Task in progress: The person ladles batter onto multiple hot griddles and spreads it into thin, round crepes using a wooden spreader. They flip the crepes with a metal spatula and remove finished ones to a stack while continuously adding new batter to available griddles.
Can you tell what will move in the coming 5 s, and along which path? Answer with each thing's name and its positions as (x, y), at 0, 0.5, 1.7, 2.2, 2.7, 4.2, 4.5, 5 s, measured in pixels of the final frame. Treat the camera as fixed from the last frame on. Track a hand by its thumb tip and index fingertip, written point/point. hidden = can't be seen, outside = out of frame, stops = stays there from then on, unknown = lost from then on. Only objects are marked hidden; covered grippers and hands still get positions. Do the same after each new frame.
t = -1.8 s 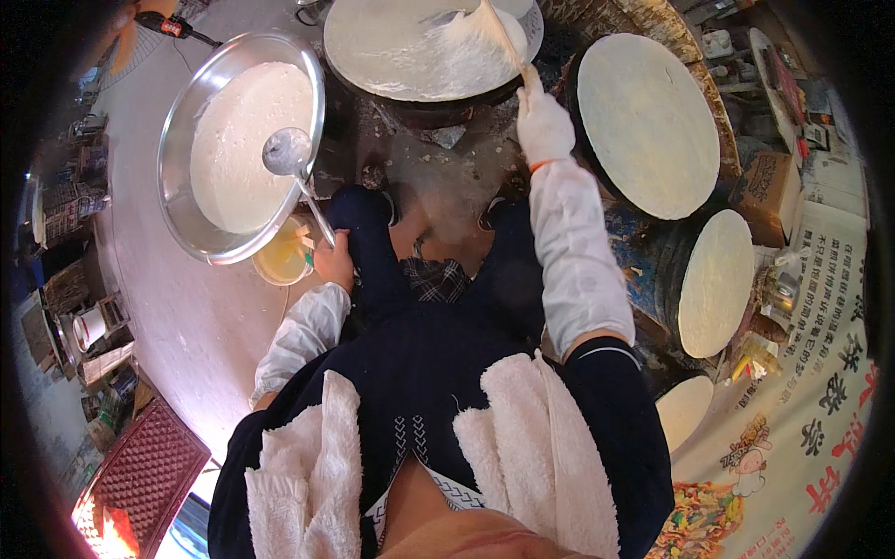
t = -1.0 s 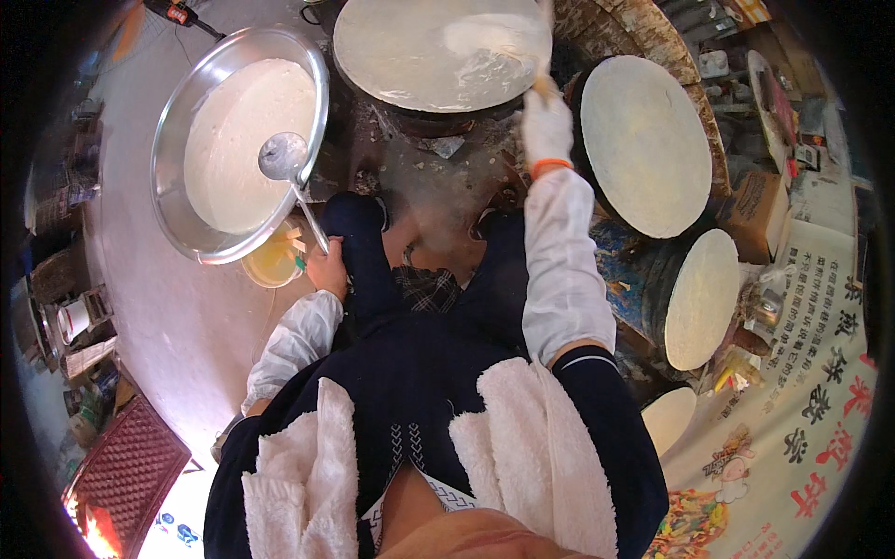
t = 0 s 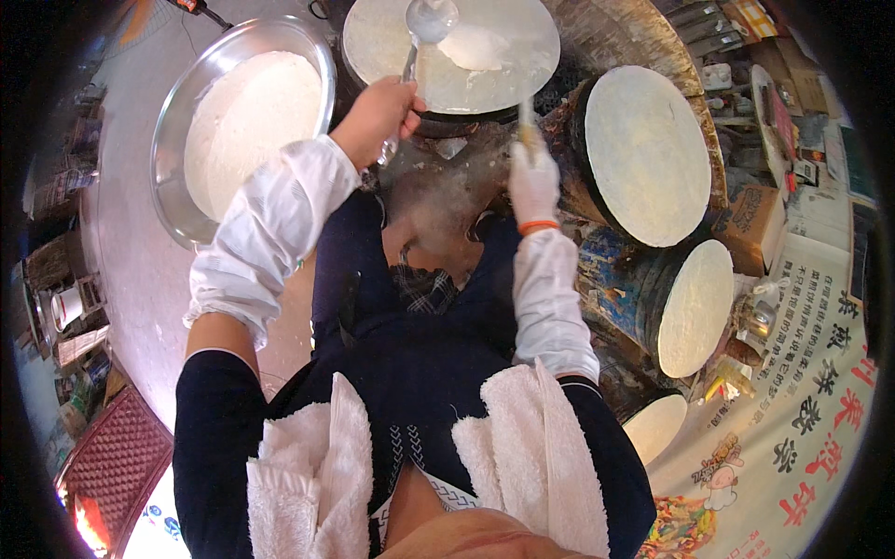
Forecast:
metal ladle: (415, 53) (371, 54) (436, 176) (455, 143) (456, 135) (450, 139) (453, 138) (462, 138)
long wooden spreader: (526, 101) (456, 81) (616, 221) (580, 207) (684, 195) (659, 168) (670, 186) (656, 168)
left hand: (415, 79)/(420, 100) (349, 79)/(383, 77) (413, 208)/(435, 209) (431, 188)/(454, 186) (414, 181)/(444, 177) (402, 179)/(436, 176) (404, 184)/(435, 179) (411, 182)/(442, 177)
right hand: (515, 150)/(523, 129) (465, 124)/(467, 98) (607, 350)/(595, 309) (589, 325)/(573, 288) (659, 262)/(657, 247) (638, 221)/(656, 210) (642, 234)/(658, 225) (631, 221)/(648, 215)

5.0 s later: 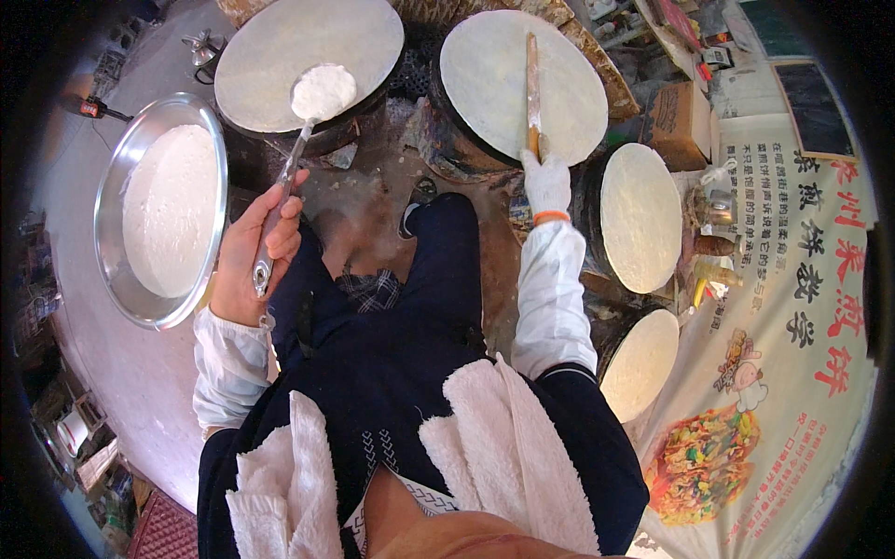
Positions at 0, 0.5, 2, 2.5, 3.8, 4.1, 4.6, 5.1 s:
metal ladle: (305, 134) (310, 128) (314, 139) (323, 151) (450, 147) (461, 144) (474, 147) (474, 147)
long wooden spreader: (533, 92) (555, 96) (554, 92) (505, 135) (538, 160) (567, 161) (564, 152) (568, 168)
left hand: (274, 187)/(303, 174) (277, 181)/(307, 169) (282, 190)/(312, 178) (290, 201)/(319, 189) (406, 176)/(432, 176) (416, 172)/(441, 173) (426, 173)/(451, 177) (429, 176)/(449, 177)
right hand: (527, 152)/(546, 140) (543, 151)/(564, 139) (549, 149)/(565, 121) (504, 221)/(518, 183) (514, 238)/(532, 210) (548, 223)/(563, 207) (546, 222)/(566, 195) (545, 219)/(561, 209)

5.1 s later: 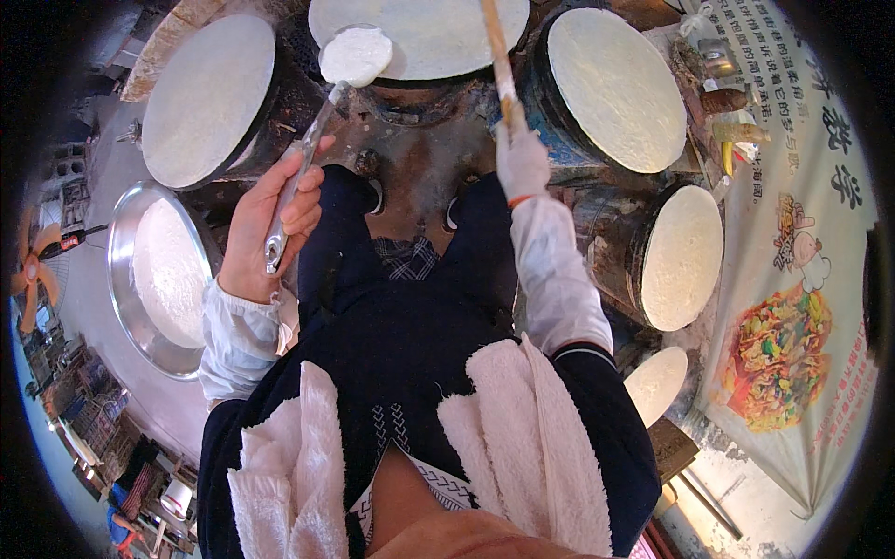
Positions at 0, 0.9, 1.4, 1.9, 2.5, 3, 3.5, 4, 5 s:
metal ladle: (333, 98) (484, 207) (574, 258) (590, 255) (407, 195) (190, 332) (221, 310) hidden hidden
long wooden spreader: (501, 63) (590, 247) (607, 303) (609, 316) (556, 221) (221, 295) hidden hidden hidden
left hand: (295, 153)/(329, 139) (427, 224)/(463, 232) (531, 255)/(543, 269) (544, 244)/(556, 249) (341, 239)/(381, 225) (215, 352)/(227, 348) (217, 319)/(222, 319) (159, 293)/(151, 288) (458, 198)/(457, 194)
right hand: (500, 126)/(518, 109) (538, 309)/(555, 291) (548, 343)/(562, 332) (543, 353)/(567, 342) (514, 299)/(524, 268) (276, 315)/(272, 305) (205, 337)/(210, 333) (422, 255)/(417, 263) (713, 156)/(719, 159)

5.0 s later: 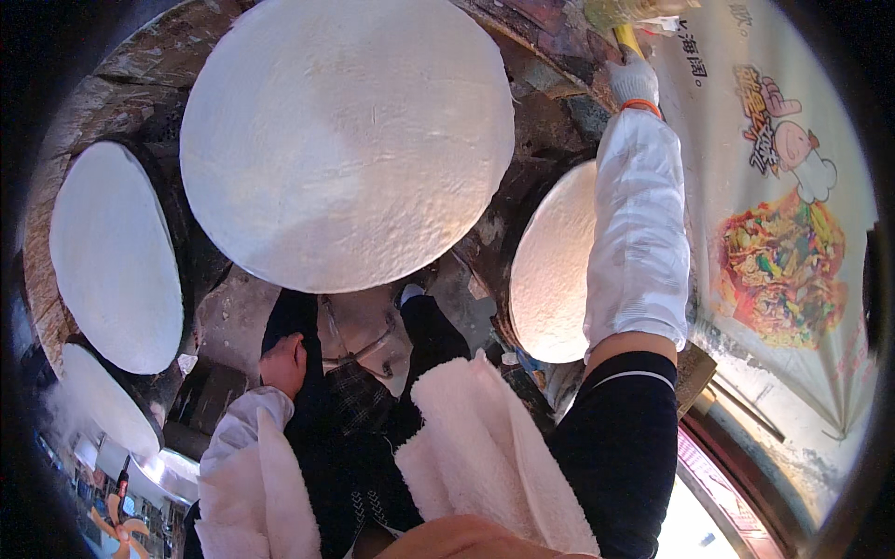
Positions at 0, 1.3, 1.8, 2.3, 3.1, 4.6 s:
small rusty metal plate: hidden (393, 376) (285, 408) (264, 380) hidden hidden
round iron griddle: (347, 143) (347, 143) (347, 143) (322, 202) (333, 205) (320, 175)
thin round crepe: (347, 140) (347, 140) (347, 140) (335, 157) hidden (317, 174)
left hand: (300, 346)/(300, 337) (346, 385)/(361, 370) (273, 415)/(281, 420) (252, 387)/(261, 393) (314, 61)/(317, 61) (291, 368)/(286, 360)
right hand: (607, 55)/(619, 50) (419, 389)/(420, 368) (458, 272)/(434, 274) (495, 246)/(465, 234) (689, 305)/(660, 308) (529, 274)/(518, 259)

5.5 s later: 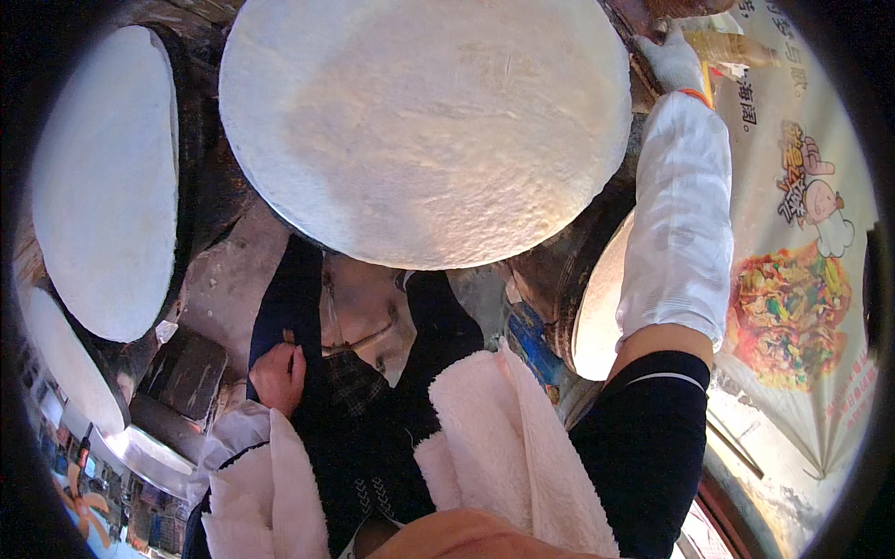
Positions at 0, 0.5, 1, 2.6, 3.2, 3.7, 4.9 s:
rectangular rusty metal plate: (625, 20) (629, 15) (660, 44) (318, 373) (391, 217) hidden hidden
round iron griddle: (424, 119) (424, 119) (424, 119) (433, 118) (469, 132) (524, 157) (427, 108)
left hand: (299, 352)/(295, 355) (301, 349)/(295, 356) (297, 351)/(293, 356) (280, 407)/(284, 408) (328, 266)/(327, 270) (467, 51)/(466, 23) (302, 385)/(301, 376)
right hand: (638, 38)/(668, 19) (632, 35)/(646, 8) (687, 68)/(691, 44) (560, 215)/(519, 205) (805, 279)/(809, 262) (789, 273)/(784, 259) (412, 404)/(413, 387)

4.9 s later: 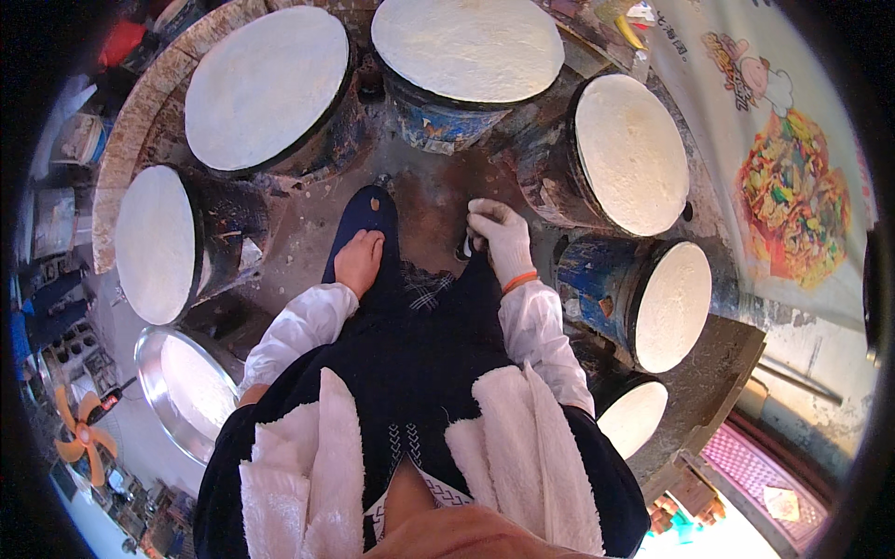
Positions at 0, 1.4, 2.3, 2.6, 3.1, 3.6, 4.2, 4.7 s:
thin round crepe: (467, 43) (467, 43) (467, 43) (467, 43) (459, 44) (574, 119) (585, 522) (511, 480)
left hand: (382, 242)/(381, 239) (428, 247)/(429, 241) (381, 241)/(382, 237) (382, 241)/(384, 237) (384, 240)/(387, 236) (414, 237)/(416, 232) (456, 240)/(460, 231) (439, 217)/(443, 208)
right hand: (474, 214)/(474, 205) (536, 158)/(529, 155) (559, 19)/(563, 22) (556, 22)/(572, 27) (540, 17)/(553, 20) (670, 204)/(668, 198) (588, 550)/(587, 549) (478, 479)/(481, 476)

